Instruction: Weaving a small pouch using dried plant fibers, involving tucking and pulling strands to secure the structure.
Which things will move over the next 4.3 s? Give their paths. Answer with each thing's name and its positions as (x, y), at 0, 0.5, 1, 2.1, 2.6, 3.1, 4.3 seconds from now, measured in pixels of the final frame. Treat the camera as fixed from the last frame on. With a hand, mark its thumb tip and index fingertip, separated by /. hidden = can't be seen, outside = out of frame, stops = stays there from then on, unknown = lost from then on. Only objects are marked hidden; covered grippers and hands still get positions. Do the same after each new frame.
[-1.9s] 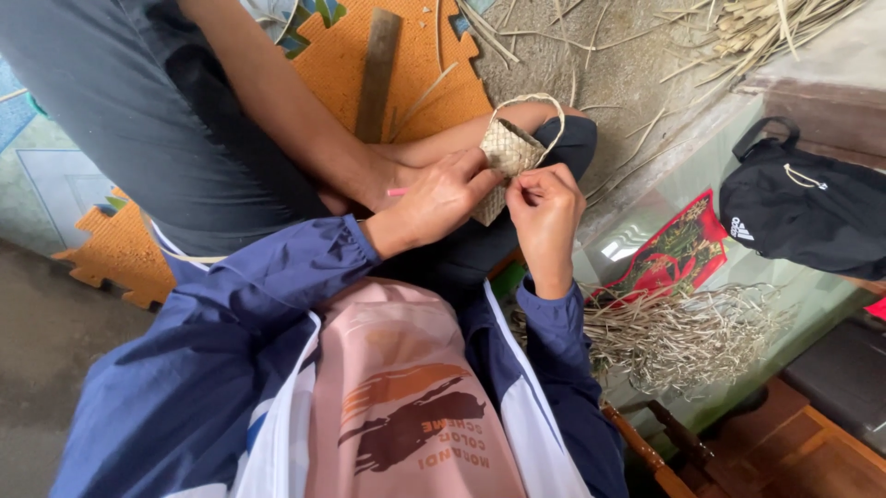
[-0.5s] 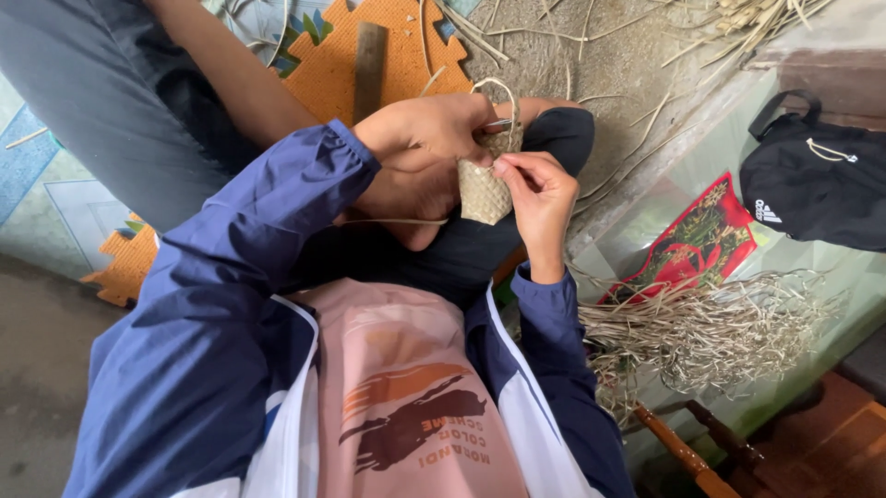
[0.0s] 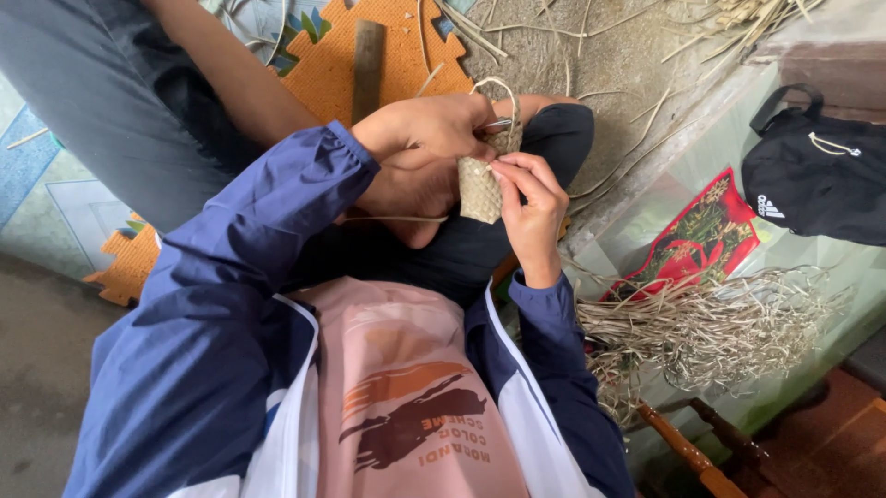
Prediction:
small woven pouch with handle: (486, 173) (486, 164) (497, 157) (492, 166) (503, 149) (505, 160) (516, 156)
pink-handled weaving tool: (496, 123) (499, 117) hidden (393, 99) (417, 225) hidden (440, 226)
left hand: (491, 159)/(480, 152) (484, 147)/(475, 142) (490, 148)/(483, 141) (482, 137)/(497, 123) (474, 149)/(491, 179) (484, 167)/(482, 165) (489, 161)/(482, 177)
right hand: (495, 167)/(490, 163) (488, 185)/(491, 164) (490, 185)/(491, 174) (501, 171)/(520, 144) (501, 164)/(522, 136) (499, 168)/(509, 157) (495, 160)/(512, 155)

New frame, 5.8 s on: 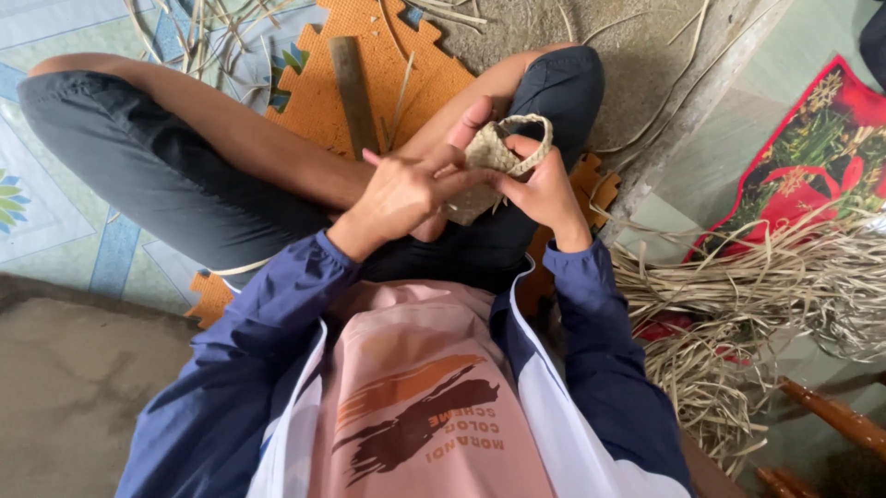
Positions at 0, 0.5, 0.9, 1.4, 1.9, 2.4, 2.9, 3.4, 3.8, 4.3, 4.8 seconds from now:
small woven pouch with handle: (487, 166) (476, 179) (482, 176) (482, 178) (477, 178) (491, 154) (476, 165) (479, 176) (471, 179) (485, 172) (480, 175)
pink-handled weaving tool: (374, 159) (372, 155) (370, 152) (389, 125) (400, 193) (410, 248) (397, 197) (386, 150) (388, 154) (397, 163) hidden
left hand: (455, 177)/(479, 170) (456, 183)/(454, 176) (457, 195)/(459, 173) (472, 193)/(473, 178) (460, 172)/(456, 171) (445, 154)/(466, 188) (457, 158)/(450, 143) (470, 142)/(474, 150) (471, 152)/(463, 153) (474, 167)/(475, 150) (475, 185)/(490, 144)
right hand: (476, 178)/(492, 165) (474, 180)/(482, 164) (475, 177)/(483, 164) (472, 182)/(480, 164) (472, 177)/(478, 160) (464, 165)/(482, 144) (502, 129)/(528, 108) (481, 159)/(465, 158) (480, 166)/(471, 166) (493, 170)/(495, 177) (486, 176)/(488, 180)

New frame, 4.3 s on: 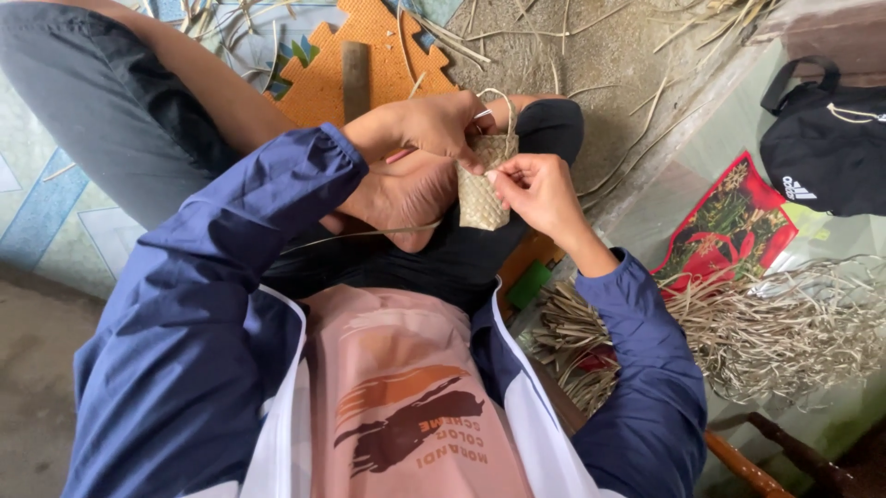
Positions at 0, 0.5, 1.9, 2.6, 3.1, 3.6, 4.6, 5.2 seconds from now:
small woven pouch with handle: (485, 180) (475, 183) (490, 158) (494, 155) (484, 159) (484, 175) (475, 134) (472, 146)
pink-handled weaving tool: (399, 155) hidden hidden (387, 174) (398, 171) (382, 158) (359, 186) (358, 165)
left hand: (474, 173)/(478, 157) (472, 191)/(490, 156) (475, 183)/(453, 174) (480, 165)/(469, 156) (476, 188)/(476, 188) (478, 148)/(481, 122) (466, 161)/(463, 158) (462, 172)/(461, 159)
right hand: (494, 179)/(493, 186) (480, 185)/(479, 189) (478, 166)/(528, 98) (484, 161)/(541, 104) (473, 170)/(521, 107) (479, 166)/(512, 102) (488, 150)/(524, 119) (486, 149)/(510, 128)

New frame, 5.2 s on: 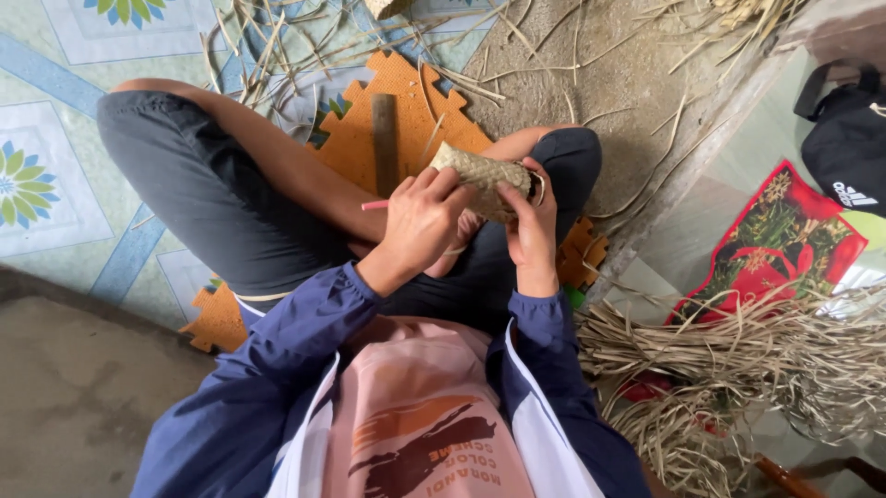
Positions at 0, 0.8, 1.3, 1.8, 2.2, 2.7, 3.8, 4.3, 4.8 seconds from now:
small woven pouch with handle: (483, 180) (515, 194) (524, 202) (524, 200) (523, 209) (512, 209) (530, 215) (531, 220) (531, 223)
pink-handled weaving tool: (377, 205) hidden hidden hidden hidden hidden (434, 214) (435, 216) (451, 237)
left hand: (471, 206)/(471, 194) (500, 218)/(492, 189) (513, 215)/(509, 204) (505, 199)/(505, 189) (519, 193)/(517, 189) (512, 184)/(516, 167) (524, 195)/(525, 196) (516, 197)/(521, 194) (519, 211)/(528, 196)
right hand: (500, 181)/(523, 160) (511, 191)/(544, 137) (538, 197)/(561, 169) (534, 192)/(522, 193) (524, 183)/(527, 184) (528, 186)/(529, 180) (530, 198)/(525, 191) (535, 190)/(529, 186) (539, 194)/(531, 187)

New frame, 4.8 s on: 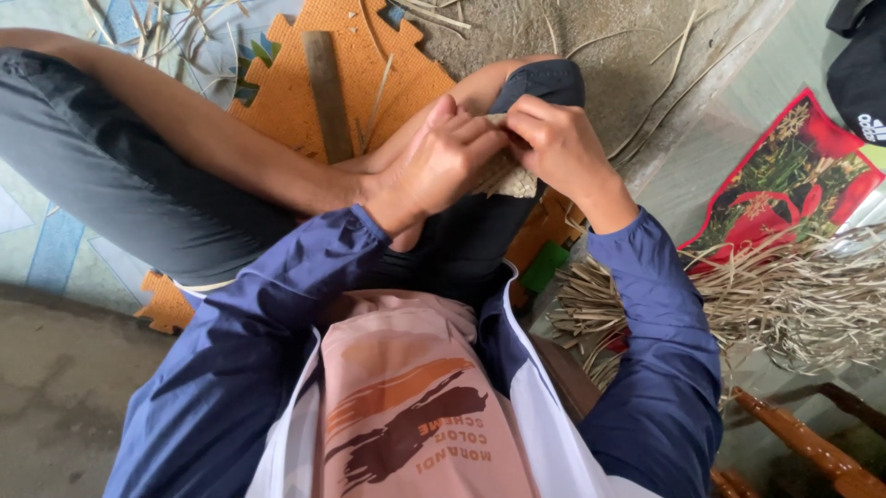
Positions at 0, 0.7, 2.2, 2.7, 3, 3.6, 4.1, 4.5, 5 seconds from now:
small woven pouch with handle: (509, 169) (488, 162) (458, 123) stops
pink-handled weaving tool: (422, 195) (450, 225) (438, 127) (435, 127) (432, 121) (423, 123) (423, 123) (421, 122) (414, 123)
left hand: (494, 157)/(503, 138) (476, 157)/(497, 124) (422, 120)/(424, 118) (416, 120)/(424, 115) (417, 117)/(424, 110) (416, 115)/(422, 114) (411, 121)/(423, 109) (409, 121)/(419, 107) (408, 125)/(417, 121)
right hand: (517, 134)/(507, 127) (502, 154)/(492, 152) (455, 185)/(449, 149) (459, 183)/(454, 147) (458, 183)/(455, 149) stops

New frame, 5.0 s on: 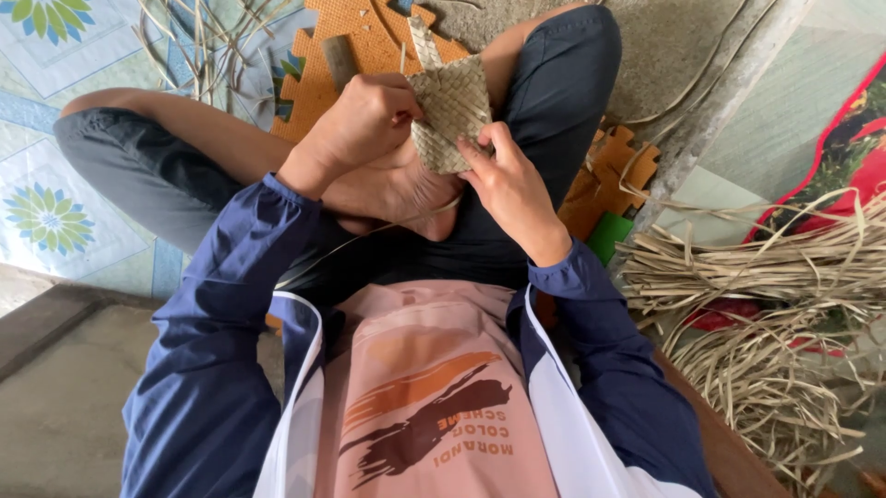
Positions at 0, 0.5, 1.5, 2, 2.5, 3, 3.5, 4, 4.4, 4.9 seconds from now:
small woven pouch with handle: (451, 111) (449, 112) (449, 117) (434, 117) (437, 107) (435, 104) (438, 99) (441, 99) (448, 94) (451, 95)
pink-handled weaving tool: (413, 119) (407, 121) (407, 118) hidden hidden hidden hidden hidden (431, 101) (440, 99)
left hand: (408, 121)/(415, 116) (401, 121)/(408, 121) (403, 126)/(415, 123) (409, 125)/(403, 92) (412, 126)/(396, 75) (418, 127)/(414, 107) (419, 115)/(420, 97) (413, 110)/(411, 105) (416, 105)/(427, 96) (421, 101)/(424, 94)
right hand: (467, 174)/(459, 142) (466, 173)/(459, 143) (471, 169)/(459, 151) (459, 112)/(448, 101) (427, 128)/(430, 125) (437, 118)/(433, 118) (437, 116)/(433, 114) (434, 114)/(434, 114) (429, 115)/(434, 112) (430, 112)/(431, 106)

